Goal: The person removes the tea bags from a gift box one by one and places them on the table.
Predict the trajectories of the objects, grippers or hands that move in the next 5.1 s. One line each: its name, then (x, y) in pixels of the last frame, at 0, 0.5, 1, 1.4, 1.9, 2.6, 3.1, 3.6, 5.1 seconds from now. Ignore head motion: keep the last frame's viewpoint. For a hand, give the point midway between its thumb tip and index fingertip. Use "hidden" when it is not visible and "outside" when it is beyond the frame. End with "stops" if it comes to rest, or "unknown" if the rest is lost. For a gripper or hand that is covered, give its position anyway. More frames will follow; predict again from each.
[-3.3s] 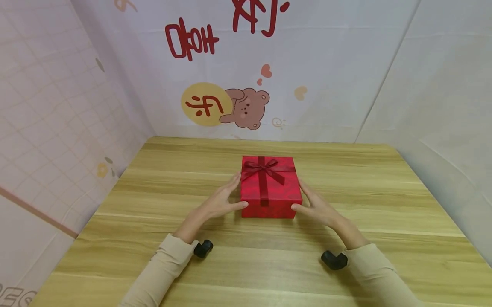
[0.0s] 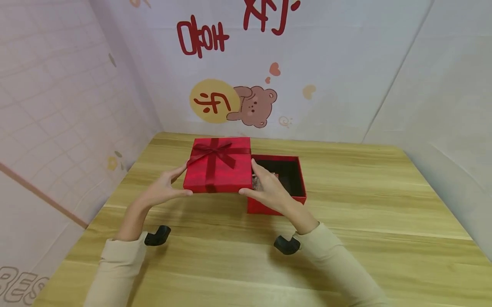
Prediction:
red gift box lid with bow: (219, 165) (198, 168) (191, 176) (194, 182) (199, 188) (202, 193) stops
left hand: (190, 177) (168, 182) (162, 189) (168, 194) (172, 201) (176, 204) (176, 206) (177, 205) (217, 183)
right hand: (245, 175) (223, 180) (214, 187) (216, 193) (219, 200) (224, 206) (225, 207) unknown

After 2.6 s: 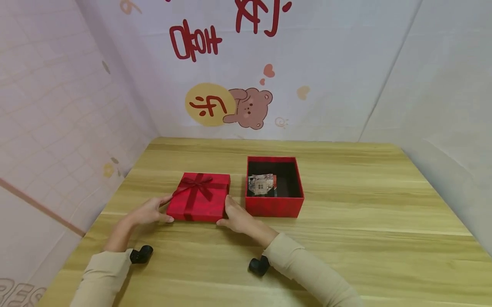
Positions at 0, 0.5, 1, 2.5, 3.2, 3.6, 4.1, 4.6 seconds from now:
left hand: (174, 208) (173, 210) (174, 209) (213, 186) (242, 187) (249, 187) (254, 185) (254, 185)

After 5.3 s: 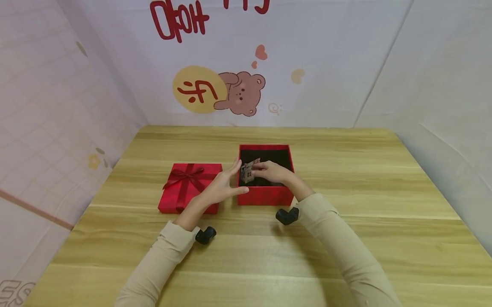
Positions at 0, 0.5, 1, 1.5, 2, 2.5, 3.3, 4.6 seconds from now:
beige patterned tea bag: (250, 171) (251, 167) (258, 160) (282, 150) (315, 150) (322, 159) (313, 168) (308, 169)
right hand: (252, 169) (253, 167) (262, 158) (290, 149) (320, 149) (328, 157) (317, 165) (317, 167)

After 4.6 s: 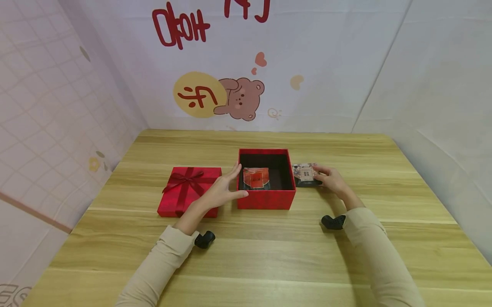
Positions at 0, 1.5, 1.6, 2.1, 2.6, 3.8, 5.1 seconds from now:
right hand: (315, 171) (315, 155) (313, 153) (298, 152) (281, 155) (258, 169) (260, 177)

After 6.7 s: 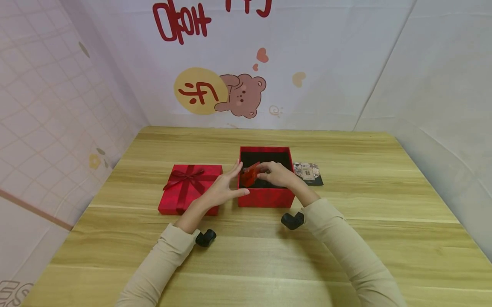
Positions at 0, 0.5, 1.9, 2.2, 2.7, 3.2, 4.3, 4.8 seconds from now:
orange-red tea bag: (251, 175) (250, 174) (254, 167) (255, 163) (260, 156) (275, 151) (305, 151) (323, 155)
right hand: (256, 173) (253, 176) (258, 166) (260, 162) (265, 155) (282, 150) (313, 149) (331, 154)

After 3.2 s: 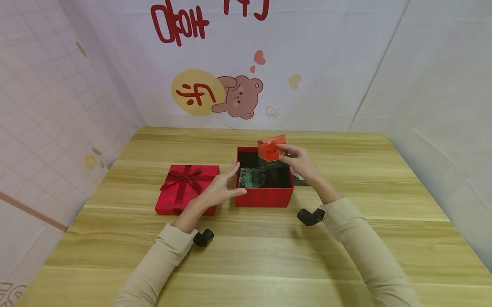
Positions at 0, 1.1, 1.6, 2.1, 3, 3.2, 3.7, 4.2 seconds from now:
orange-red tea bag: (272, 152) (301, 152) (318, 156) (334, 167) (334, 173) stops
right hand: (279, 151) (308, 151) (326, 155) (342, 164) (343, 171) (343, 171) (342, 171) (346, 171)

